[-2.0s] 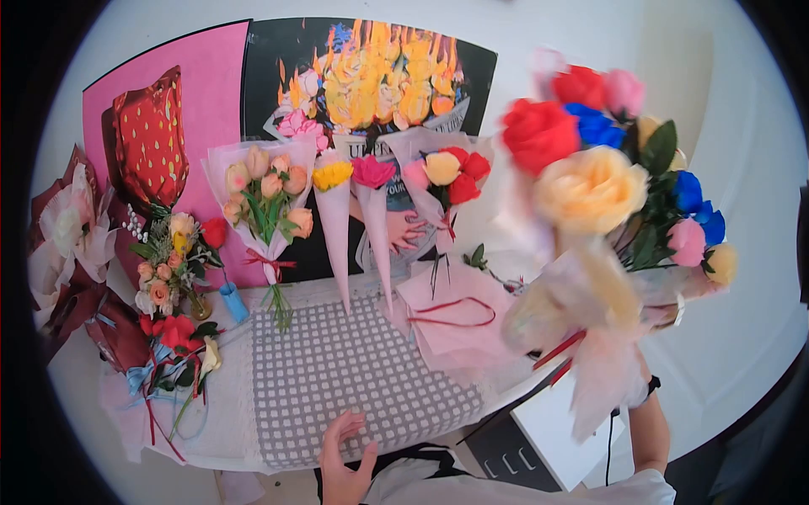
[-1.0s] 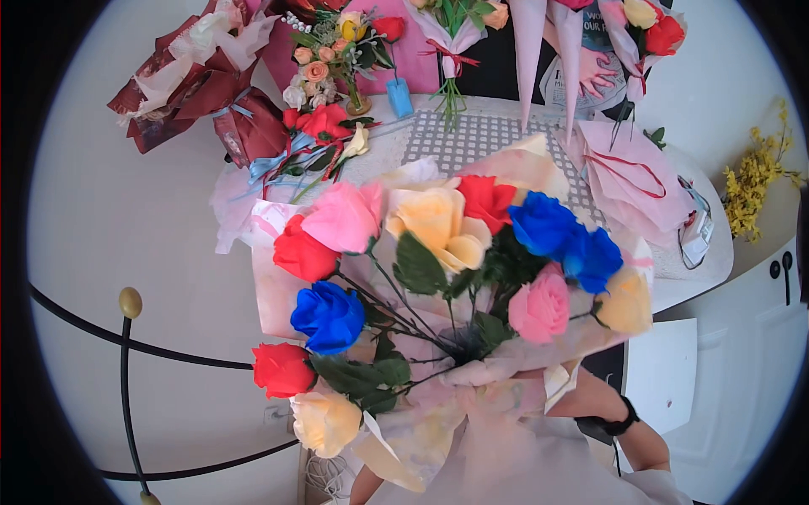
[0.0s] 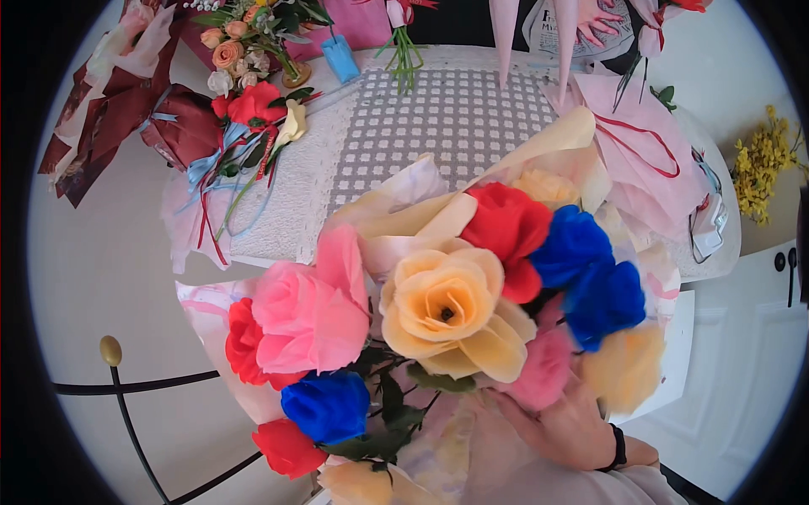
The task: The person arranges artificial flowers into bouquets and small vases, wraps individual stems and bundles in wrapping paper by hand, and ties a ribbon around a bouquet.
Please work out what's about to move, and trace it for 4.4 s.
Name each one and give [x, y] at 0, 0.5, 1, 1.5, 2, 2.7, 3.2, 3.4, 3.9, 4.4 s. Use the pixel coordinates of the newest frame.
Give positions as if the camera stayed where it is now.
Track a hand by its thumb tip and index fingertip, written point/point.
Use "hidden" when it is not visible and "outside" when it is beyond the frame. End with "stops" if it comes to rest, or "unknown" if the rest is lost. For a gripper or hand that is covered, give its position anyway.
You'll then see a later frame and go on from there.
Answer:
pastel patterned bouquet wrapper: [442, 410] [448, 410] [447, 395] [440, 377] [434, 360] [442, 336] [396, 311] [349, 308] [364, 299] [372, 293]
bunch of multicolored roses: [442, 328] [444, 331] [459, 343] [468, 349] [487, 333] [786, 189] [752, 106] [651, 122] [553, 133] [540, 142]
blue rose and large pink rose pair: [575, 331] [570, 337] [575, 342] [584, 345] [603, 334] [777, 354] hidden [708, 132] [595, 103] [608, 99]
red rose stem: [506, 230] [517, 227] [511, 246] [509, 264] [547, 241] [569, 155] [581, 82] [583, 52] [556, 72] [533, 90]
cream rose stem: [623, 366] [614, 386] [609, 383] [628, 364] [628, 369] hidden hidden [729, 124] [638, 89] [643, 106]
blue rose and small pink rose pair: [571, 247] [573, 252] [580, 261] [581, 270] [604, 252] hidden hidden hidden [571, 82] [584, 98]
left hand: [369, 417]/[332, 383] [355, 431]/[318, 403] [348, 431]/[311, 405] [342, 424]/[305, 399] [332, 411]/[298, 386] [334, 389]/[304, 364] [351, 353]/[324, 329] [346, 348]/[320, 327] [344, 334]/[323, 317] [351, 319]/[333, 305]
right hand: [498, 402]/[508, 365] [462, 428]/[467, 392] [463, 419]/[479, 375] [466, 432]/[468, 368] [474, 393]/[479, 362] [637, 337]/[657, 280] [734, 227]/[734, 188] [648, 228]/[648, 197] [585, 199]/[588, 169] [611, 182]/[620, 168]

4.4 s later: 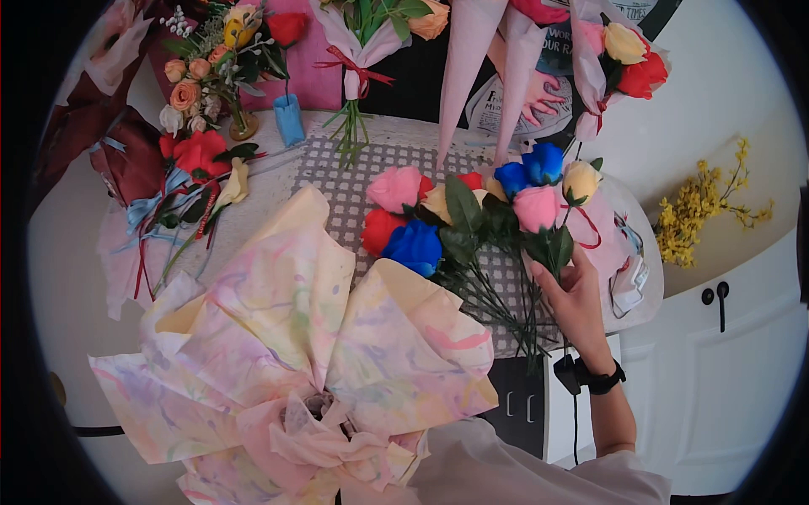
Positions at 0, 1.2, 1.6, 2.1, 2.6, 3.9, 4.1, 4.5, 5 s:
pastel patterned bouquet wrapper: [310, 364] [317, 390] [336, 404] [331, 412] [332, 416] [312, 400] stops
blue rose and large pink rose pair: [540, 189] [720, 279] [618, 332] [518, 384] [523, 389] [524, 365] [540, 350] [553, 358] [537, 365]
left hand: [291, 388]/[273, 373] [232, 448]/[218, 439] [227, 466]/[215, 460] [221, 472]/[211, 466] [209, 477]/[201, 472] [345, 466]/[346, 429] [349, 459]/[348, 429] [351, 457]/[352, 437] [355, 457]/[381, 404]
right hand: [535, 265]/[544, 251] [697, 299]/[669, 310] [485, 383]/[465, 388] [384, 420]/[386, 414] [457, 475]/[453, 465] [415, 413]/[407, 422] [432, 399]/[418, 412] [456, 401]/[429, 412] [430, 410]/[414, 414]

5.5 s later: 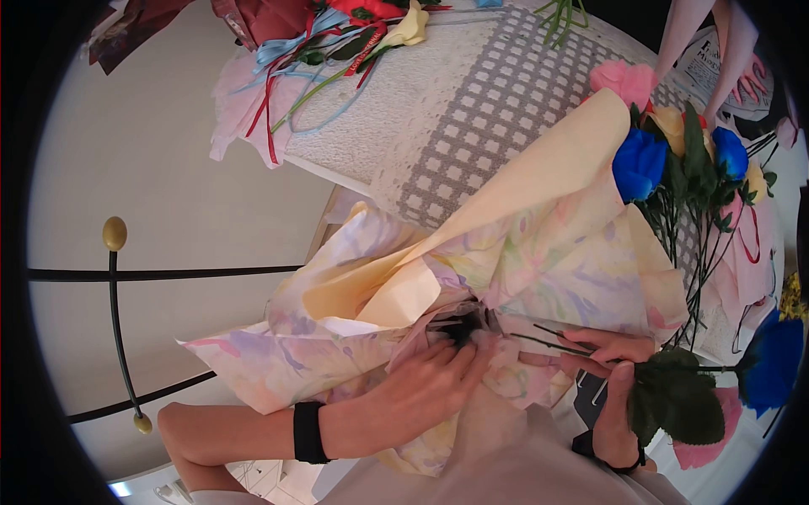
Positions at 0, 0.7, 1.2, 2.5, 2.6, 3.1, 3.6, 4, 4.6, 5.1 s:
pastel patterned bouquet wrapper: [436, 297] [438, 296] [440, 301] [443, 300] [442, 300] [442, 303] stops
blue rose and large pink rose pair: [733, 391] [732, 393] [728, 393] [738, 371] [727, 398] [650, 372] [619, 339] [609, 367] [592, 314] [598, 332]
left hand: [448, 383]/[493, 334] [441, 380]/[472, 349] [442, 387]/[478, 352] [442, 383]/[475, 350] [439, 383]/[474, 353] [442, 383]/[464, 353] [447, 381]/[485, 335] [445, 389]/[479, 347] [453, 397]/[477, 354] [451, 397]/[486, 345]
right hand: [630, 362]/[593, 355] [610, 373]/[576, 358] [613, 367]/[587, 359] [575, 366]/[565, 362] [586, 361]/[578, 349] [513, 353]/[512, 348] [500, 355]/[503, 351] [501, 348]/[501, 338] [497, 358]/[501, 347] [533, 387]/[538, 358]

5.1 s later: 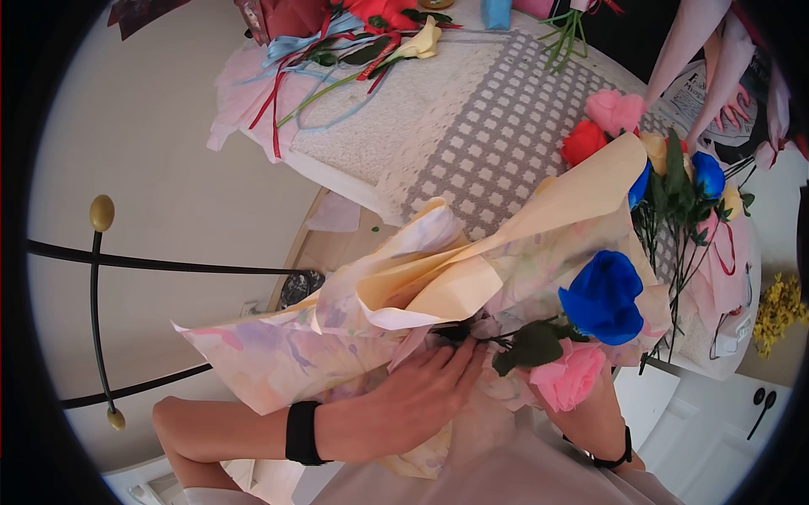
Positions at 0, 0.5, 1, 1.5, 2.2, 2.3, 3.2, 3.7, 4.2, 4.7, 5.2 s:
pastel patterned bouquet wrapper: [436, 309] [430, 303] [440, 300] [461, 287] [460, 286] [460, 286] [457, 286] [457, 285] [458, 285] [437, 296] [429, 298]
blue rose and large pink rose pair: [585, 332] [579, 336] [589, 307] [561, 323] [563, 326] [563, 326] [562, 326] [563, 326] [564, 325] [578, 325] [590, 323]
red rose stem: hidden hidden [683, 150] [683, 150] [683, 150] [684, 152] [739, 128] hidden [696, 140] hidden hidden
cream rose stem: [732, 199] [732, 199] [732, 199] [732, 199] [732, 199] [727, 182] [692, 122] [754, 125] [695, 133] stops
blue rose and small pink rose pair: [708, 177] [708, 177] [708, 177] [708, 177] [708, 177] [705, 177] [754, 157] [761, 174] [677, 143] stops
left hand: [444, 397]/[478, 345] [452, 400]/[477, 350] [467, 405]/[488, 353] [464, 401]/[487, 348] [464, 400]/[485, 351] [464, 401]/[484, 351] [461, 401]/[483, 350] [458, 400]/[482, 348] [456, 403]/[481, 350] [457, 400]/[475, 347] [457, 395]/[471, 345]
right hand: [524, 386]/[529, 357] [538, 408]/[604, 373] [540, 353]/[565, 312] [708, 276]/[714, 284] [681, 279]/[702, 263] [676, 282]/[694, 265] [725, 263]/[725, 241] [717, 249]/[730, 246] [704, 248]/[710, 235] [786, 306]/[778, 295] [659, 372]/[652, 385]

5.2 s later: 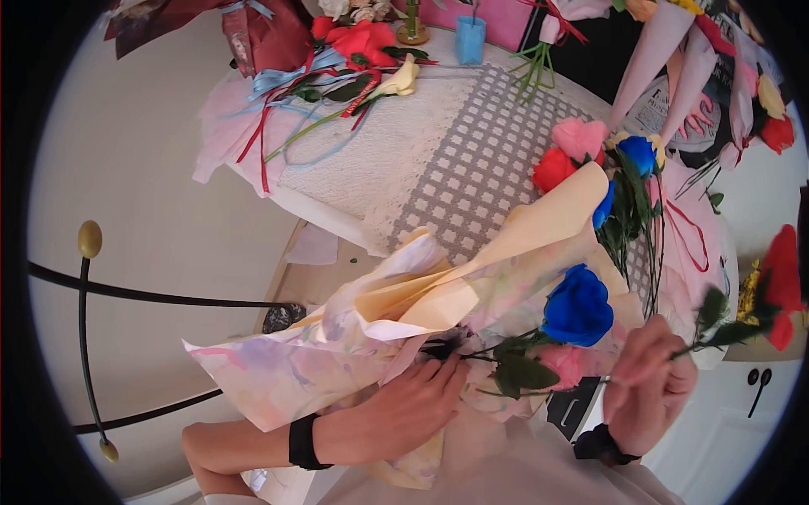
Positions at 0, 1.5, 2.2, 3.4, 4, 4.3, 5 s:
blue rose and large pink rose pair: [570, 332] [578, 304] [587, 330] [561, 341] [584, 334] [584, 333] [606, 336]
red rose stem: [781, 284] [558, 362] [543, 304] [513, 307] [543, 300] [545, 297] [563, 295]
cream rose stem: [656, 150] [656, 150] [656, 150] [732, 127] [790, 299] [777, 310] [552, 361]
left hand: [452, 410]/[460, 363] [439, 405]/[452, 369] [430, 408]/[454, 374] [434, 399]/[453, 377] [422, 403]/[430, 390] [421, 406]/[431, 392] [434, 412]/[441, 401]
right hand: [638, 362]/[632, 374] [488, 387]/[489, 360] [497, 362]/[511, 337] [695, 266]/[700, 266] [612, 362]/[642, 344] [599, 378]/[629, 362] [492, 377]/[499, 352]

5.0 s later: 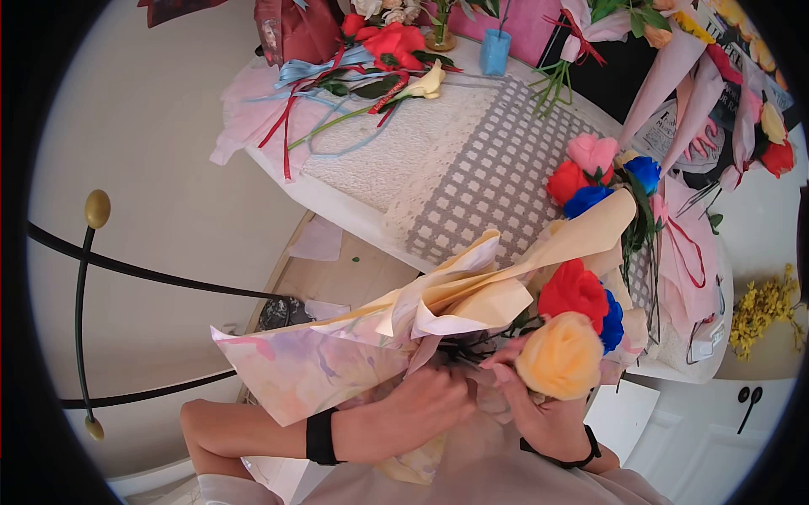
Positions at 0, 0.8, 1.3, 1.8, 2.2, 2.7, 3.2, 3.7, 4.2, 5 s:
pastel patterned bouquet wrapper: [436, 326] [428, 323] [419, 321] [415, 316] [418, 310] [429, 309] [422, 314] [431, 315] [433, 318] [412, 328]
blue rose and large pink rose pair: [608, 338] [592, 346] [575, 351] [559, 357] [564, 357] [571, 357] [573, 355] [576, 354] [580, 354] hidden
red rose stem: [573, 294] [571, 298] [549, 296] [521, 299] [527, 298] [537, 299] [550, 296] [556, 293] [562, 296] [571, 266]
cream rose stem: [559, 357] [533, 339] [501, 303] [484, 311] [471, 312] [485, 313] [498, 309] [507, 308] [514, 310] [540, 297]
blue rose and small pink rose pair: [645, 178] [645, 178] [645, 178] [645, 178] [645, 178] [656, 178] [697, 165] [699, 176] hidden [653, 247]
left hand: [439, 407]/[447, 396] [433, 403]/[447, 388] [436, 405]/[451, 392] [432, 408]/[450, 390] [453, 398]/[468, 374] [448, 395]/[466, 375] [448, 401]/[457, 376] [448, 413]/[454, 378] [449, 408]/[453, 381] [485, 450]/[496, 392]
right hand: [502, 370]/[511, 345] [488, 370]/[496, 348] [481, 350]/[491, 340] [478, 356]/[489, 348] [684, 274]/[687, 276] [663, 272]/[669, 271] [696, 267]/[699, 269] [685, 260]/[685, 263] [767, 335]/[785, 306] [538, 403]/[522, 396]

